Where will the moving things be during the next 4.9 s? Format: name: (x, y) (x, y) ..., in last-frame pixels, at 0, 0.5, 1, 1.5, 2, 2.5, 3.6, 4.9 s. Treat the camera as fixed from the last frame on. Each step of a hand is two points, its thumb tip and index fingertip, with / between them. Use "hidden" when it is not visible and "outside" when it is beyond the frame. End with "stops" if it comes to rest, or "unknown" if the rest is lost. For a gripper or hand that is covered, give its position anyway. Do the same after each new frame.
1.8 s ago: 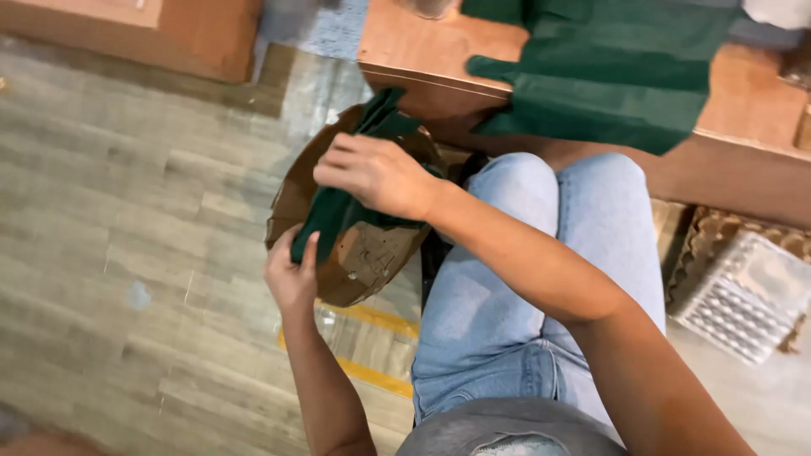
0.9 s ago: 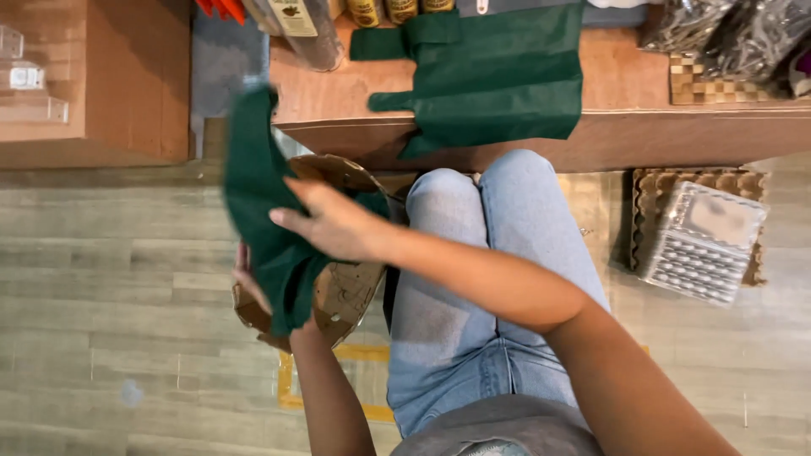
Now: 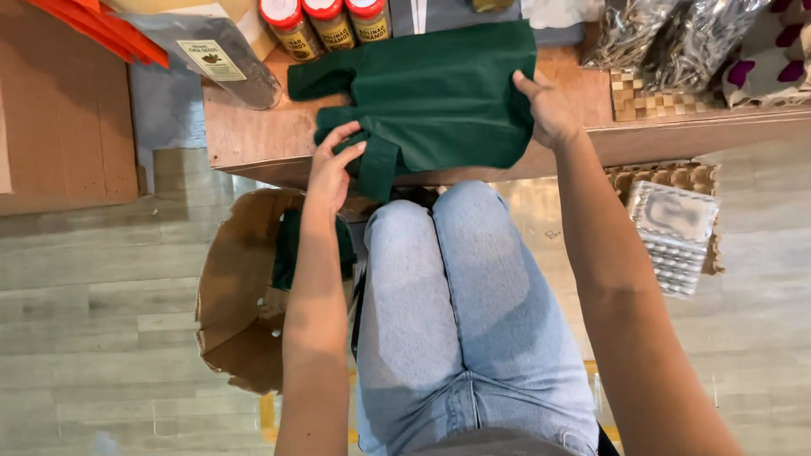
green fabric bag: (302, 248) (302, 248) (302, 248) (302, 248) (302, 248) (302, 248) (247, 276) (249, 295)
left hand: (364, 143)/(361, 124) (383, 154)/(361, 149) (371, 154)/(365, 132) (401, 156)/(400, 124) (273, 280)/(260, 287) (336, 275)/(334, 283) (227, 282)/(229, 271) (192, 329)/(184, 322)
right hand: (515, 71)/(502, 60) (513, 87)/(505, 78) (512, 93)/(515, 93) (438, 111)/(422, 75) (441, 112)/(428, 81) (412, 111)/(411, 98) (343, 216)/(313, 208) (291, 272)/(237, 250)

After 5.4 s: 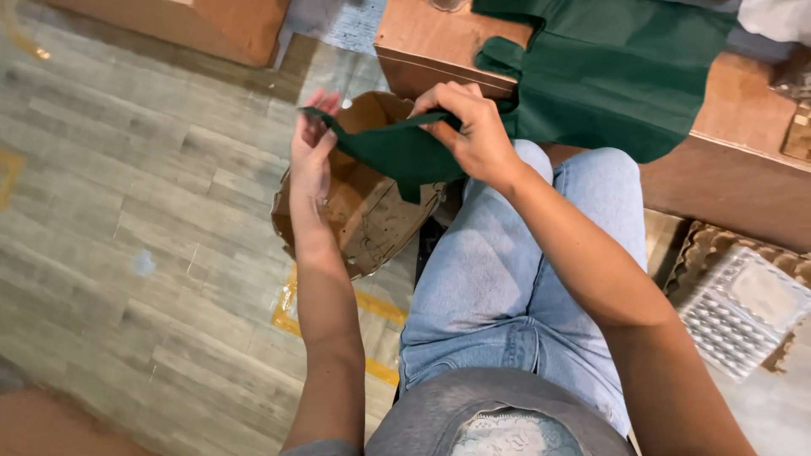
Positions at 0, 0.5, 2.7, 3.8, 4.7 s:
green fabric bag: (395, 149) (389, 116) (619, 59) (614, 85) (623, 85)
left hand: (337, 127)/(320, 91) (371, 89)/(371, 90) outside (646, 48)/(670, 3) (713, 22)/(704, 26)
right hand: (428, 122)/(417, 118) (386, 102)/(378, 62) unknown

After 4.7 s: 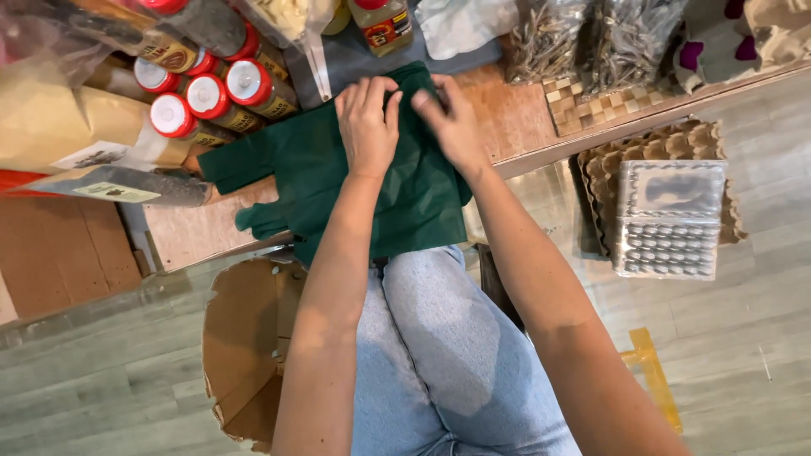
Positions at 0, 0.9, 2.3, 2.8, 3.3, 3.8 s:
stack of green fabric bags: hidden (302, 245) (313, 203) (341, 216) (258, 229) (345, 179)
left hand: (398, 89)/(395, 94) (197, 288)/(119, 252) (238, 277)/(226, 235) (271, 296)/(281, 258) (121, 357)/(107, 301) (304, 284)/(304, 249)

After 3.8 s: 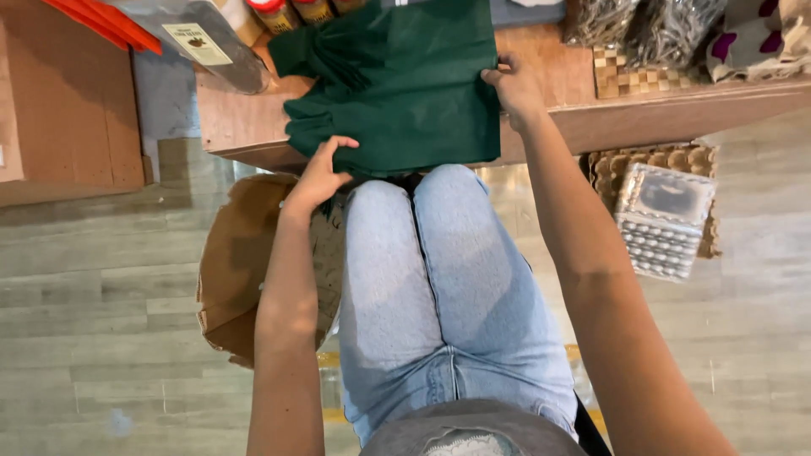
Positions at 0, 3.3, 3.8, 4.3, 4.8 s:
stack of green fabric bags: (412, 91) hidden (152, 158) (299, 106) (428, 92)

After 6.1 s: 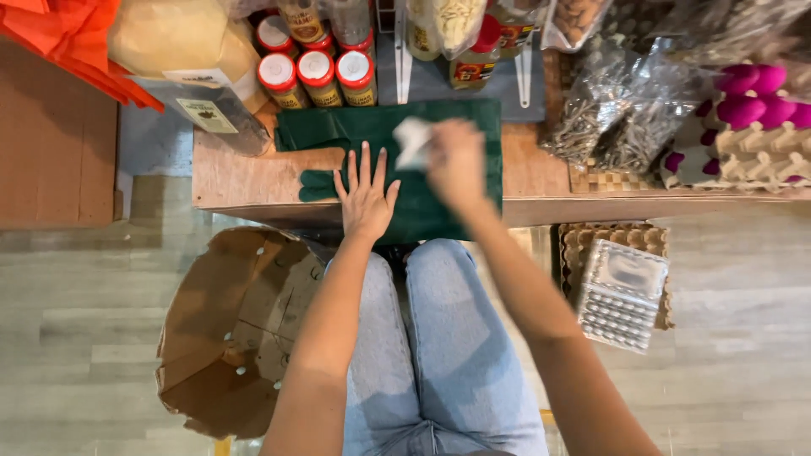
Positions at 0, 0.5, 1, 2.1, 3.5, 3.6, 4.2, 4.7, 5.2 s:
white wiping cloth: (418, 142) (402, 164) (414, 143) (471, 159) (393, 151) (391, 152) (386, 144) (310, 137) (410, 151)
left hand: (397, 181)/(384, 152) (364, 164)/(352, 131) (362, 166)/(348, 134) (363, 166)/(348, 135) (373, 168)/(353, 135) (365, 162)/(347, 133) (435, 174)/(421, 138) (371, 152)/(335, 125) (448, 191)/(438, 154)
right hand: (441, 151)/(432, 139) (397, 167)/(402, 161) (417, 143)/(415, 141) (465, 174)/(479, 162) (449, 148)/(446, 134) (451, 150)/(446, 135) (454, 155)/(448, 137) (455, 156)/(449, 137) (449, 150)/(451, 137)

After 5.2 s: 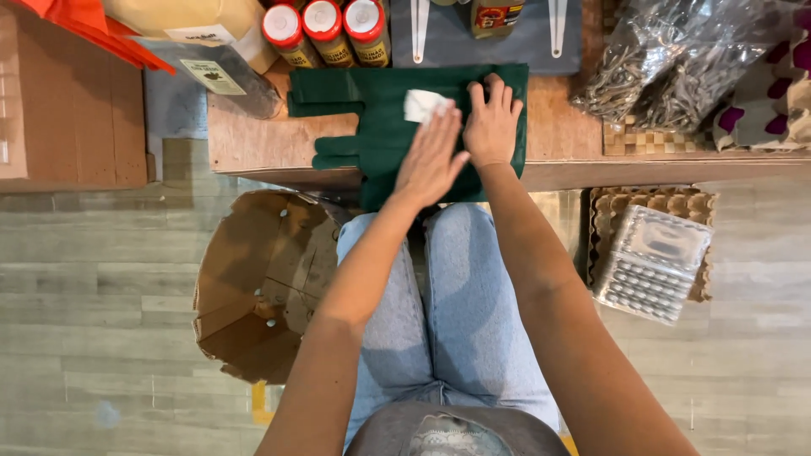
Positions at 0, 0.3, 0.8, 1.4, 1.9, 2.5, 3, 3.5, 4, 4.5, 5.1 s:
white wiping cloth: (428, 108) (345, 112) (387, 106) (419, 122) (415, 125) (414, 127) (417, 124) (413, 123) stops
left hand: (468, 152)/(458, 110) (402, 136)/(373, 101) (437, 138)/(423, 100) (408, 136)/(421, 116) (410, 138)/(416, 119) (409, 153)/(417, 122) (405, 154)/(419, 118) (402, 149)/(415, 119) (408, 143)/(417, 114) (414, 140)/(414, 115) (415, 140)/(415, 112)
right hand: (471, 106)/(474, 91) (480, 108)/(474, 93) (478, 106)/(474, 89) (478, 105)/(473, 89) (545, 168)/(543, 170) (495, 173)/(516, 171) (479, 182)/(492, 168) (509, 151)/(487, 150) (407, 181)/(410, 173) (408, 172)/(390, 175) (433, 192)/(430, 194)

